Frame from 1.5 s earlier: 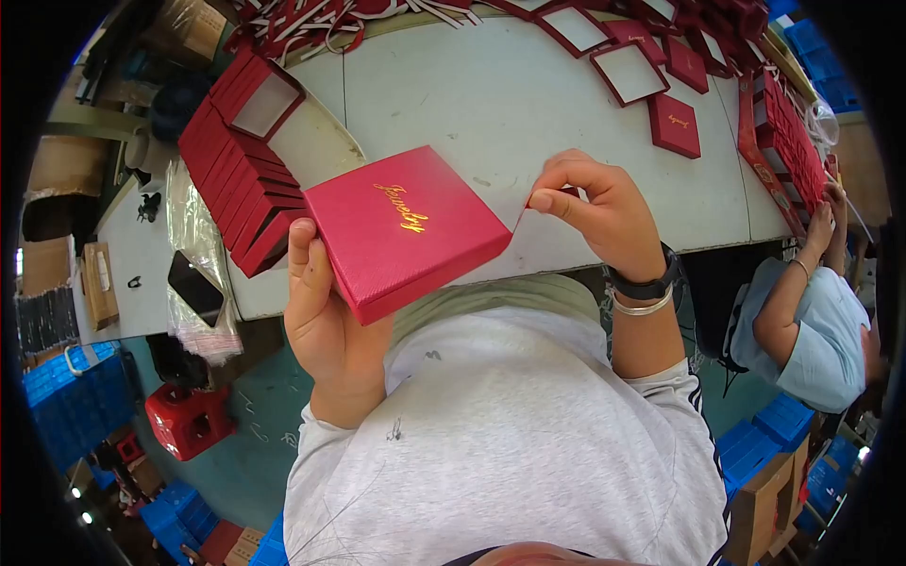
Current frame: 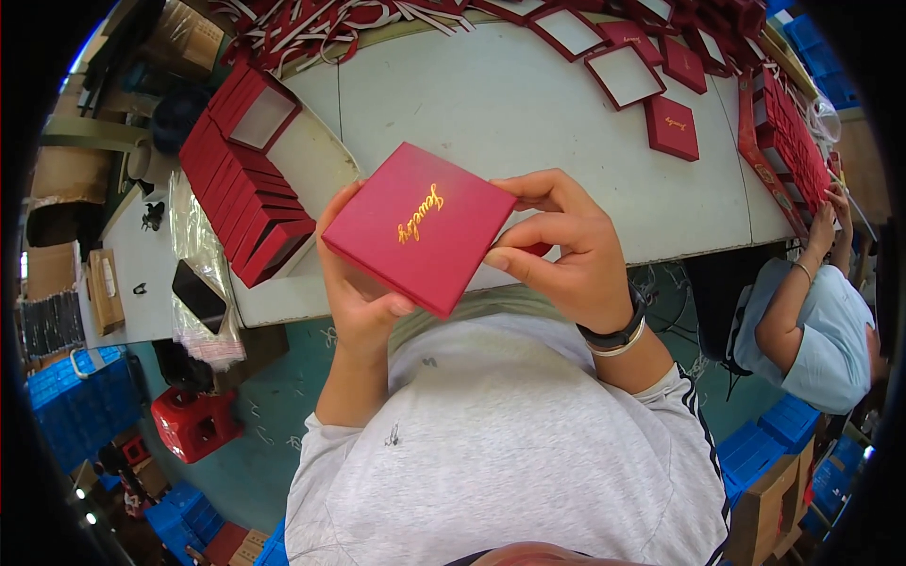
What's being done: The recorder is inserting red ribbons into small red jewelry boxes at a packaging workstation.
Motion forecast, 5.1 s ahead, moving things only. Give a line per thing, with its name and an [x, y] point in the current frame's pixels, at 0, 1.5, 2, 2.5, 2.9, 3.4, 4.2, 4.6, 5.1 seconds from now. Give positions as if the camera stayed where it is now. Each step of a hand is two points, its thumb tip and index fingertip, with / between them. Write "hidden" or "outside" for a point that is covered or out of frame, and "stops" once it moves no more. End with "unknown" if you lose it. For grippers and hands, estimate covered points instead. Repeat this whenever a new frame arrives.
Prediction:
red jewelry box lid: [419, 226] [245, 260] [232, 273] [247, 245] [296, 236] [333, 231] [344, 232] [337, 223] [429, 205]
red ribbon strip: [517, 249] [297, 256] [334, 265] [377, 266] [407, 240] [420, 226] [435, 235] [427, 249] [500, 233]
left hand: [412, 301]/[347, 182] [194, 315]/[216, 213] [187, 349]/[194, 225] [188, 306]/[225, 201] [221, 281]/[271, 183] [248, 256]/[323, 168] [256, 255]/[343, 163] [269, 231]/[378, 159] [395, 204]/[413, 194]
right hand: [494, 255]/[500, 241] [524, 279]/[522, 213] [427, 267]/[422, 232] [527, 228]/[527, 222] [570, 176]/[573, 172] [560, 161]/[563, 162] [555, 158]/[556, 164] [551, 175]/[554, 176] [588, 204]/[596, 200]

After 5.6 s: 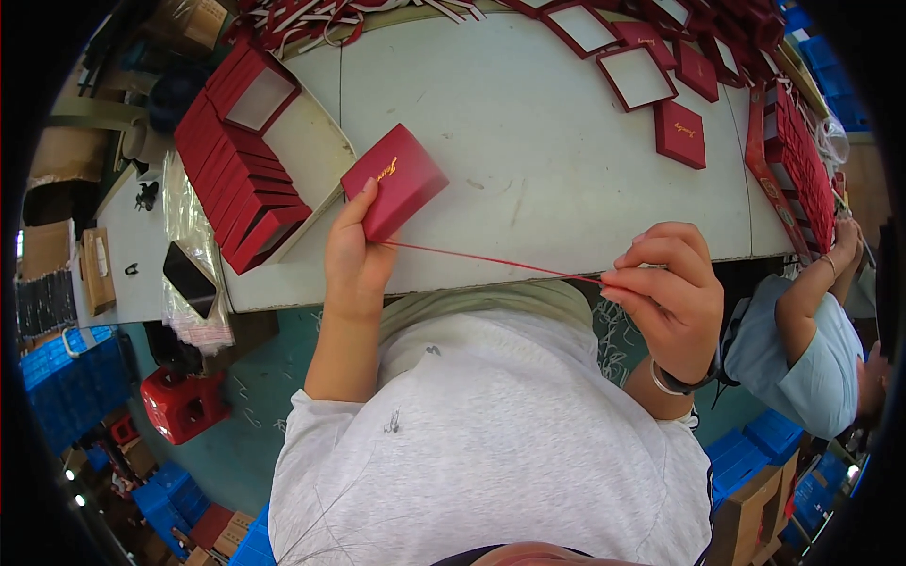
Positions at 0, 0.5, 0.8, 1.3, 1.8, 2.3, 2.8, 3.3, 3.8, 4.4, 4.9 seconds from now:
red jewelry box lid: [395, 180] [424, 195] [428, 196] [439, 207] [428, 201] [433, 205] [454, 231] [455, 237] [459, 250] [462, 359] [466, 360]
red ribbon strip: [481, 259] [500, 227] [499, 224] [509, 237] [500, 224] [506, 222] [534, 249] [513, 232] [511, 238] [469, 343] [480, 342]
left hand: [367, 183]/[379, 174] [394, 193]/[404, 179] [400, 197]/[411, 180] [411, 201]/[424, 186] [395, 197]/[407, 188] [403, 202]/[414, 193] [426, 230]/[449, 203] [428, 239]/[453, 204] [434, 249]/[457, 208] [412, 388]/[438, 330] [418, 387]/[437, 332]
right hand: [614, 288]/[625, 273] [632, 200]/[638, 193] [629, 187]/[632, 181] [629, 186]/[632, 179] [632, 188]/[637, 179] [625, 177]/[630, 171] [597, 164]/[601, 157] [533, 146]/[537, 141] [516, 154]/[518, 150] [514, 378]/[502, 357] [504, 366]/[473, 295]

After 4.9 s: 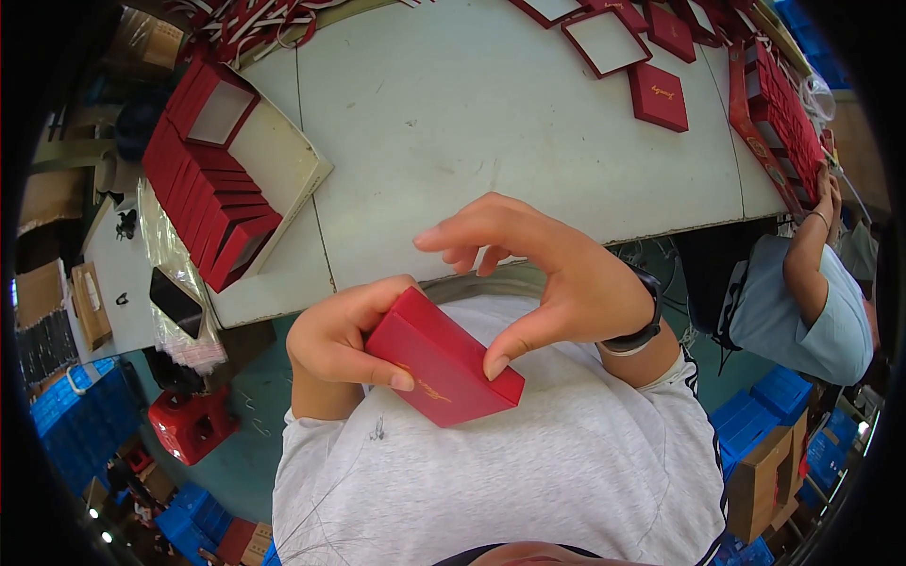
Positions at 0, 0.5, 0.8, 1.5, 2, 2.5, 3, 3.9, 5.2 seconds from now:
red jewelry box lid: [443, 359] [420, 313] [414, 311] [319, 183] [311, 157] [299, 147] [215, 101] [214, 109] [212, 112]
red ribbon strip: [456, 340] [421, 294] [402, 298] [309, 241] [283, 159] [267, 149] [215, 105] [219, 107] hidden
red jewelry box lid: [548, 8] [548, 8] [548, 8] [548, 8] [548, 8] [548, 8] [548, 8] [548, 8] [390, 187]
left hand: [400, 390]/[412, 332] [402, 352]/[397, 297] [397, 344]/[396, 303] [312, 257]/[251, 196] [317, 220]/[264, 189] [317, 226]/[238, 176] [202, 335]/[199, 315] [245, 284]/[232, 270] [275, 233]/[325, 186]
right hand: [481, 363]/[439, 293] [461, 330]/[478, 329] [420, 308]/[453, 329] [358, 119]/[313, 141] [372, 138]/[333, 141] [374, 112]/[326, 117] [220, 88]/[221, 96] [210, 114]/[214, 126] [448, 117]/[404, 137]

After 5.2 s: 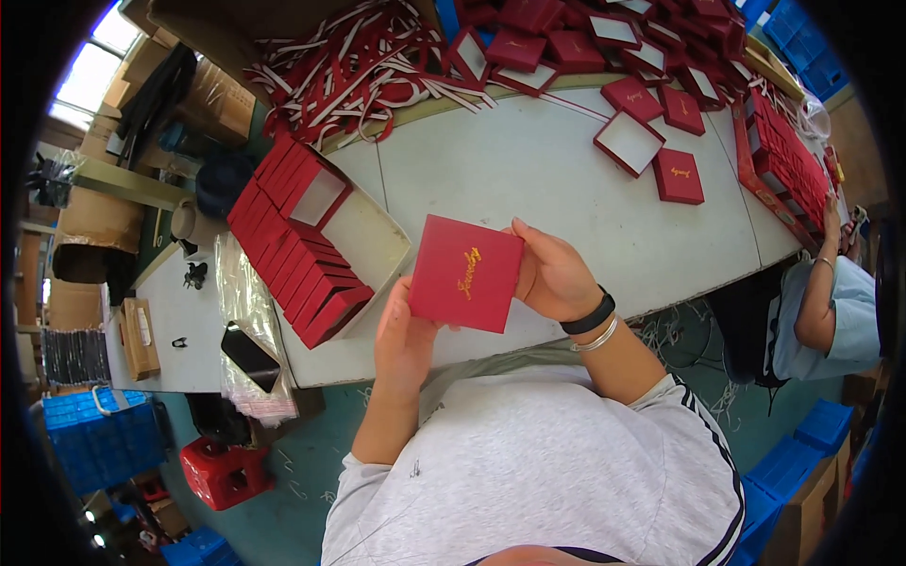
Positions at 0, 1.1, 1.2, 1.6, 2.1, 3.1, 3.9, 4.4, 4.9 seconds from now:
red jewelry box lid: [466, 273] [477, 260] [478, 255] [469, 265] [491, 283] [420, 300] [391, 345] [426, 304] [481, 293]
red ribbon strip: hidden hidden hidden hidden hidden hidden [444, 82] [462, 103] [480, 224]
white backing paper strip: hidden hidden hidden hidden [402, 101] [678, 369] hidden hidden hidden
left hand: [390, 305]/[426, 271] [430, 291]/[445, 266] [430, 285]/[443, 260] [405, 282]/[428, 250] [432, 277]/[432, 242] [398, 330]/[400, 312] [361, 392]/[351, 406] [404, 357]/[405, 359] [526, 327]/[515, 310]
right hand: [523, 219]/[491, 235] [505, 245]/[487, 245] [507, 239]/[494, 234] [460, 135]/[464, 103] [417, 103]/[414, 87] [691, 381]/[694, 369] [464, 105]/[467, 99] [496, 127]/[495, 124] [533, 301]/[519, 287]

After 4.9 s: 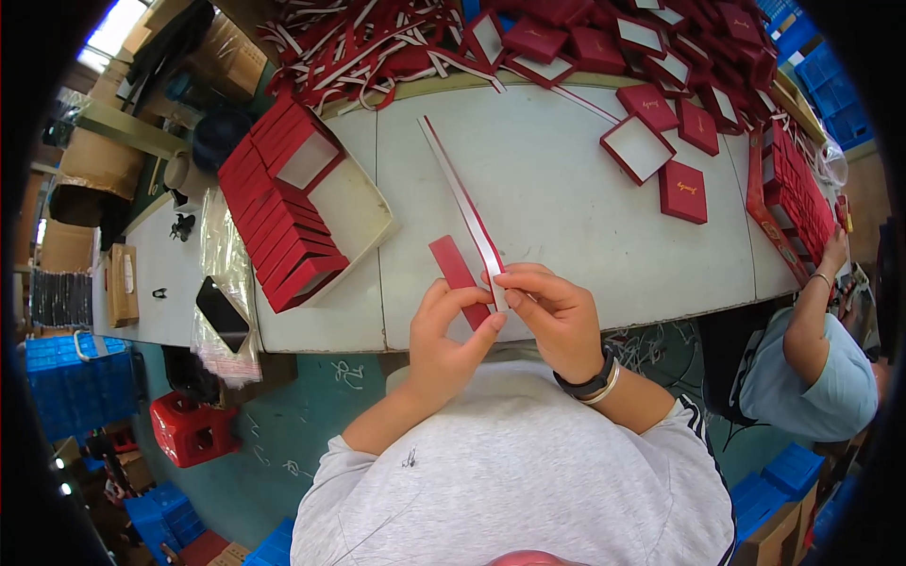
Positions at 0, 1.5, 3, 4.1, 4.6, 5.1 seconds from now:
red jewelry box lid: [459, 279] [442, 292] [284, 270] [436, 241] [448, 257] [442, 260]
red ribbon strip: [464, 205] [443, 225] [492, 342] [494, 329] [481, 319] [477, 318]
left hand: [498, 320]/[489, 301] [477, 325]/[475, 321] [368, 327]/[391, 318] [434, 300]/[362, 223] [439, 298]/[394, 243] [440, 305]/[391, 251]
right hand: [509, 293]/[496, 277] [496, 320]/[492, 311] [463, 296]/[438, 331] [496, 338]/[507, 332] [487, 331]/[497, 323] [488, 332]/[499, 326]

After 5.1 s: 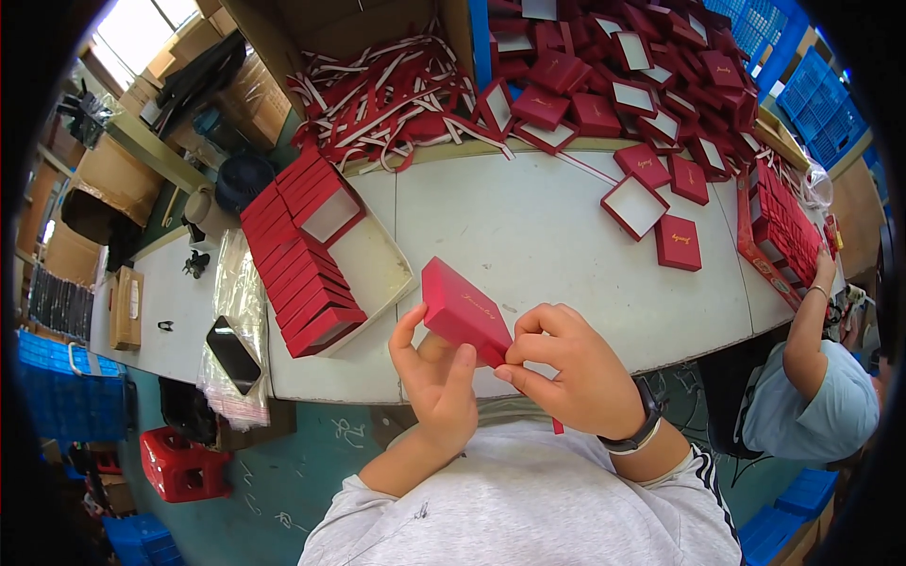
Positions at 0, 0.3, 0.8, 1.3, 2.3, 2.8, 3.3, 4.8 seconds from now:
red jewelry box lid: [466, 310] [456, 309] [331, 278] [286, 272] [303, 267] [345, 288] [338, 289] [440, 327]
red ribbon strip: [498, 362] [501, 361] [447, 369] [408, 322] [425, 305] [422, 342] [429, 327] [523, 332]
left hand: [463, 351]/[418, 301] [482, 359]/[415, 316] [360, 320]/[264, 314] [322, 311]/[225, 303] [310, 295]/[277, 271] [343, 329]/[308, 298] [312, 329]/[300, 305] [351, 343]/[385, 315]
right hand: [508, 376]/[518, 369] [507, 371]/[519, 366] [500, 360]/[482, 333] [468, 342]/[464, 335] [584, 342]/[577, 311] [438, 368]/[437, 349] [502, 325]/[520, 322] [521, 327]/[527, 317]

